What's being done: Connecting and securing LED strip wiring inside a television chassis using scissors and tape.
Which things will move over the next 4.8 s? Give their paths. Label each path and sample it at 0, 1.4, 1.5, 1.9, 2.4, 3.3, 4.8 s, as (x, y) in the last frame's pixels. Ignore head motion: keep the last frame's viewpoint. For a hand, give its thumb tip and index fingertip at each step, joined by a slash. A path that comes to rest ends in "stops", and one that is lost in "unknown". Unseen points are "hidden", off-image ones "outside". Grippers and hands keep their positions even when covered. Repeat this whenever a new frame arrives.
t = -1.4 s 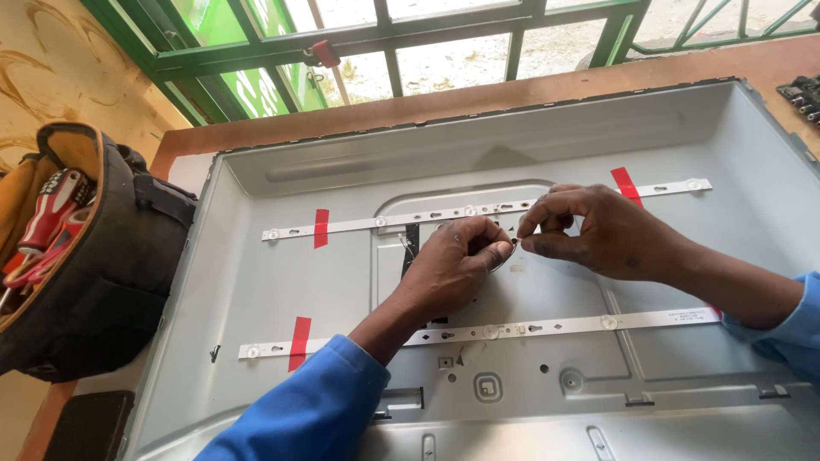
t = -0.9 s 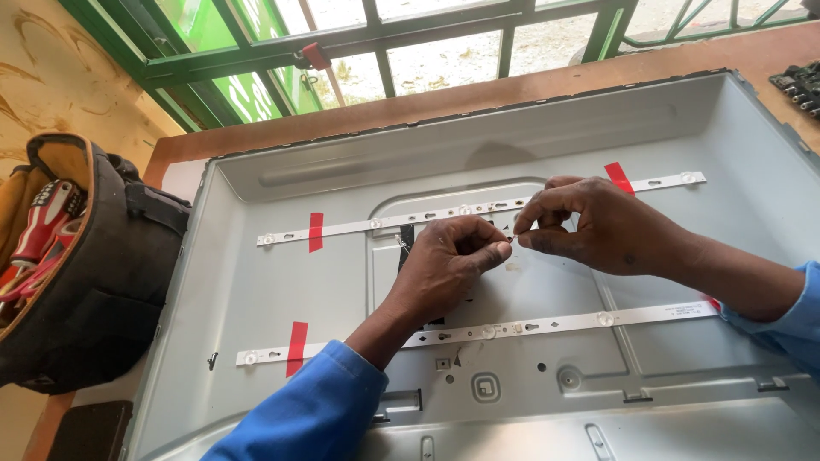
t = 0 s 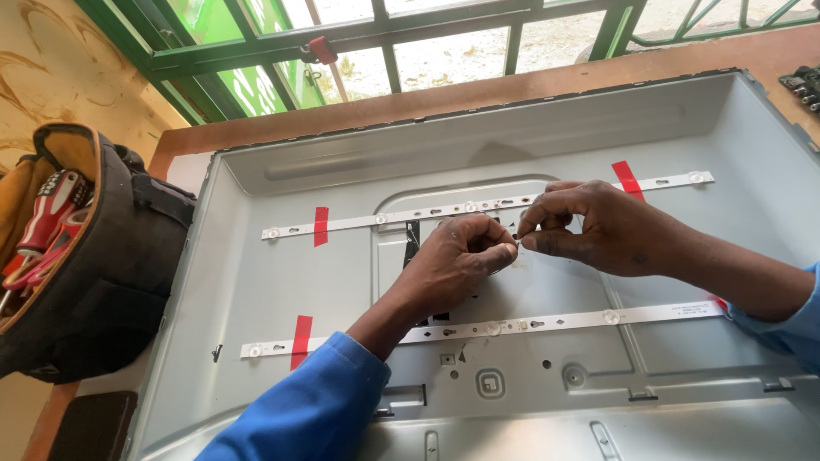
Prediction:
thin white wires: (518, 242) (504, 237) (509, 248) (503, 253) (496, 230) (496, 246) (503, 259)
left hand: (514, 248)/(512, 260) (495, 247)/(493, 249) (495, 252)/(496, 254) (492, 253)/(496, 254) (475, 239)/(477, 238) (482, 250)/(483, 249) (484, 262)/(488, 262)
right hand: (527, 246)/(524, 247) (518, 244)/(519, 240) (524, 249)/(522, 247) (563, 220)/(560, 216) (517, 232)/(514, 228) (513, 251)/(509, 252) (523, 263)/(518, 261)

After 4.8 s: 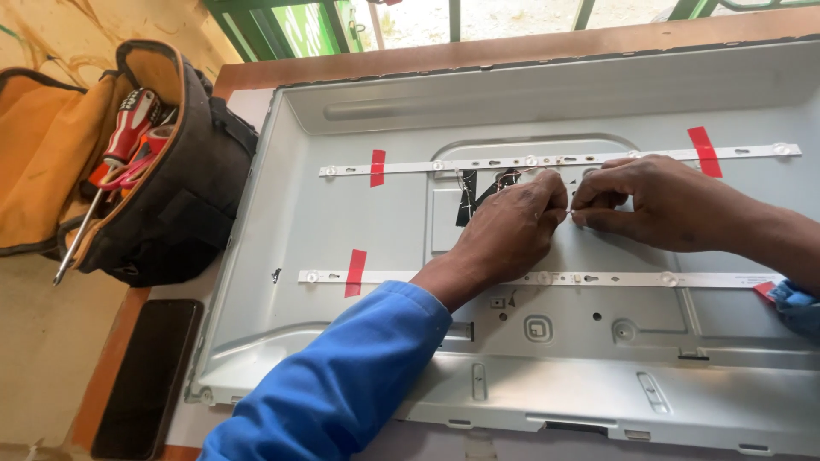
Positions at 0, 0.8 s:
left hand: (550, 213)/(553, 213) (561, 210)/(561, 196)
right hand: (586, 219)/(580, 218) (597, 208)/(583, 192)

